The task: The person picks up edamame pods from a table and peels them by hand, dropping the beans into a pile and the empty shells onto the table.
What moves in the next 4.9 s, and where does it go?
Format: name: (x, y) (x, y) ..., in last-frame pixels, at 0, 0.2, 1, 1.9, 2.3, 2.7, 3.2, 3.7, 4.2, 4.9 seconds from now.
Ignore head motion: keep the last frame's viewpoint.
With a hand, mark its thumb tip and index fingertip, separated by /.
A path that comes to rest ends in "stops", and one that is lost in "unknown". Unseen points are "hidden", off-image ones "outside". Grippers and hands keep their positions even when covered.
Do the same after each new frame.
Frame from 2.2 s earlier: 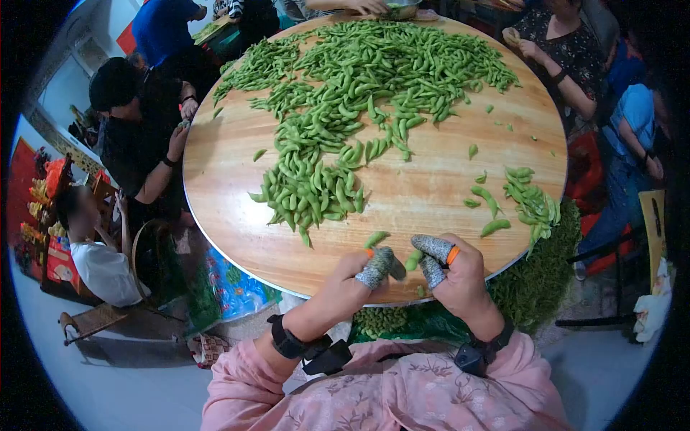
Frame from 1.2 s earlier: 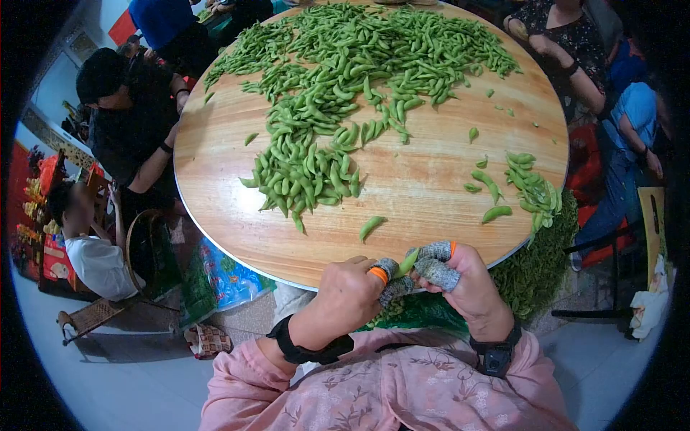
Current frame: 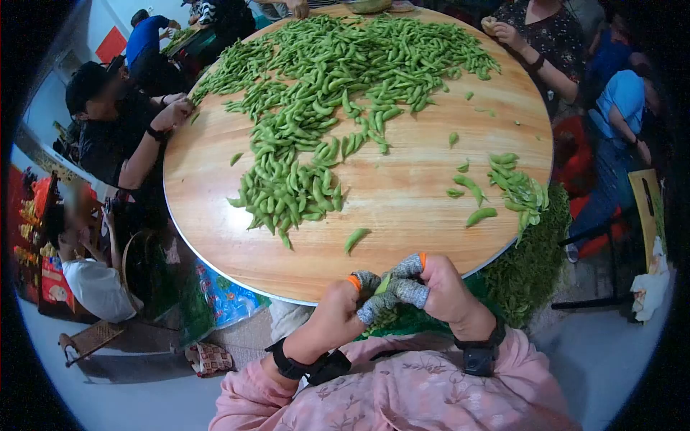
green edamame pod: (356, 238) (356, 238) hidden (390, 281) (393, 280) (388, 280) (387, 287) (377, 280) hidden hidden
left hand: (384, 295)/(387, 295) (377, 290)/(384, 290) (344, 237)/(343, 225) (374, 301)/(372, 293) (369, 307)/(373, 290) (380, 295)/(377, 292) (376, 291)/(377, 296) (366, 294)/(376, 288) (280, 210)/(274, 206) (359, 270)/(363, 264)
right hand: (395, 290)/(388, 287) (391, 292)/(386, 287) (456, 256)/(452, 232) (412, 277)/(401, 267) (408, 280)/(396, 276) (398, 283)/(391, 280) (394, 290)/(387, 287) (389, 284)/(381, 280) (475, 246)/(471, 230) (377, 259)/(366, 248)

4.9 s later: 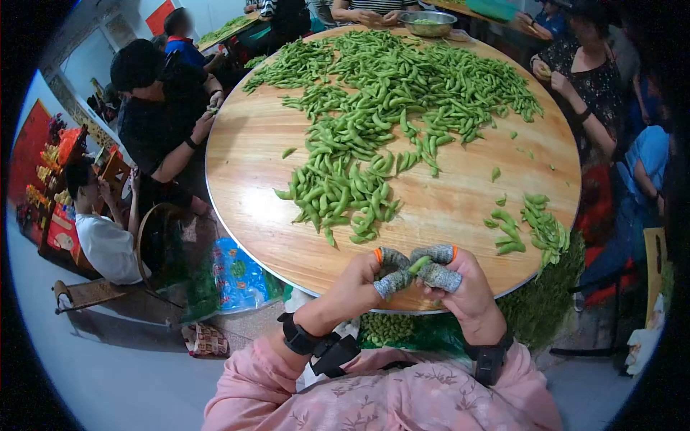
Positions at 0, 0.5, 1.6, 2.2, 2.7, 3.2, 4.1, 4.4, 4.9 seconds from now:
green edamame pod: (419, 264) (430, 264) (422, 283) (422, 286) (419, 285) (423, 279) (417, 268) (412, 273) (414, 284)
left hand: (406, 277)/(409, 272) (392, 264)/(392, 259) (405, 309)/(405, 293) (392, 305)/(399, 290) (407, 296)/(404, 299) (413, 293)/(408, 290) (410, 275)/(409, 284) (411, 280)/(412, 287) (398, 278)/(402, 291)
right hand: (426, 268)/(417, 258) (433, 274)/(432, 255) (439, 284)/(430, 278) (439, 285)/(428, 280) (433, 287)/(427, 279) (435, 284)/(422, 283) (420, 276)/(413, 273) (424, 270)/(418, 275) (420, 292)/(414, 279)

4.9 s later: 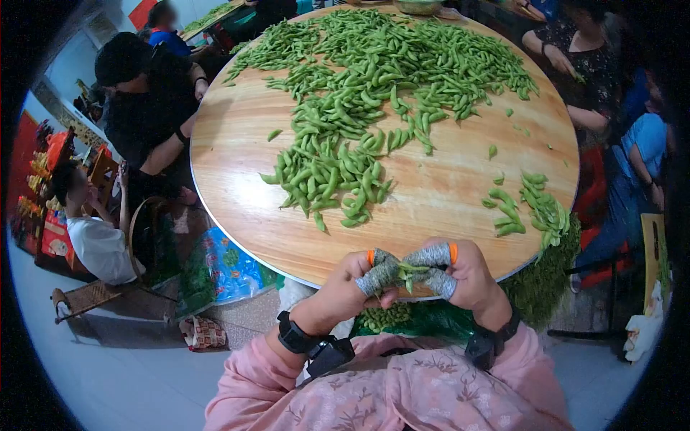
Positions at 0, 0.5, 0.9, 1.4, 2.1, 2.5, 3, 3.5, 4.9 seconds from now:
green edamame pod: (411, 270) (398, 264) hidden hidden hidden hidden hidden hidden hidden
green edamame pod: hidden hidden hidden hidden (327, 158) (416, 225) (429, 258) (423, 254) (409, 252)
left hand: (394, 265)/(399, 279) (390, 274)/(398, 269) (359, 236)/(356, 226) (342, 217)/(337, 212) (322, 174)/(322, 168) (406, 242)/(409, 235) (418, 277)/(419, 268) (416, 280)/(413, 264) (404, 257)/(409, 260)
right hand: (418, 279)/(411, 266) (409, 268)/(402, 261) (534, 212)/(539, 201) (548, 228)/(551, 215) (560, 229)/(561, 216) (502, 242)/(496, 226) (444, 272)/(435, 275) (432, 263)/(426, 264) (418, 269)/(416, 266)

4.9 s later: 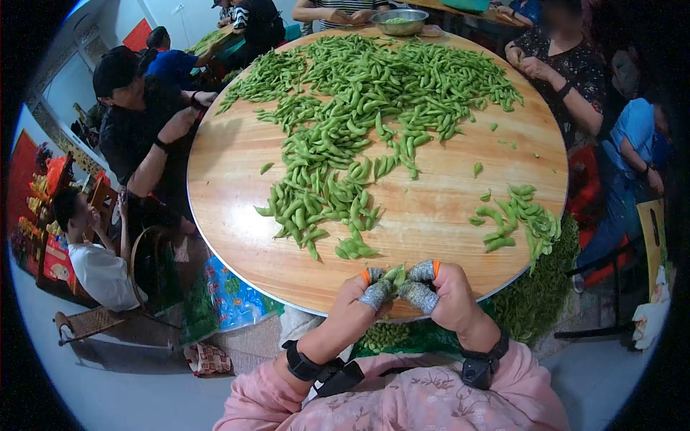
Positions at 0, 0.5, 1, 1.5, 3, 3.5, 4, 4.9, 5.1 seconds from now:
green edamame pod: (396, 276) (395, 287) (387, 299) hidden hidden hidden hidden hidden hidden
left hand: (391, 281)/(397, 283) (395, 297)/(393, 285) (379, 311)/(392, 298) (356, 219)/(338, 219) (393, 286)/(395, 294) (396, 300)/(394, 300) (397, 296)/(397, 303) (394, 303)/(398, 305) (389, 296)/(395, 296)
right hand: (405, 291)/(403, 288) (411, 300)/(404, 291) (410, 307)/(405, 298) (505, 244)/(507, 233) (406, 282)/(400, 278) (414, 286)/(406, 282) (409, 292)/(400, 285) (408, 294)/(401, 290) (404, 290)/(398, 287)

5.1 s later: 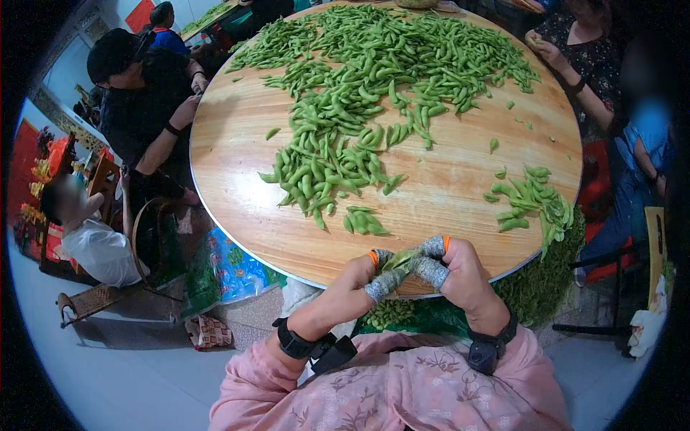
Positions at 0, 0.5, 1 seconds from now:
green edamame pod: (400, 260) (508, 218) (489, 191)
left hand: (400, 271)/(406, 271) (323, 221)/(317, 214) (354, 259)/(353, 251)
right hand: (416, 266)/(410, 262) (513, 219)/(517, 198) (462, 269)/(459, 256)

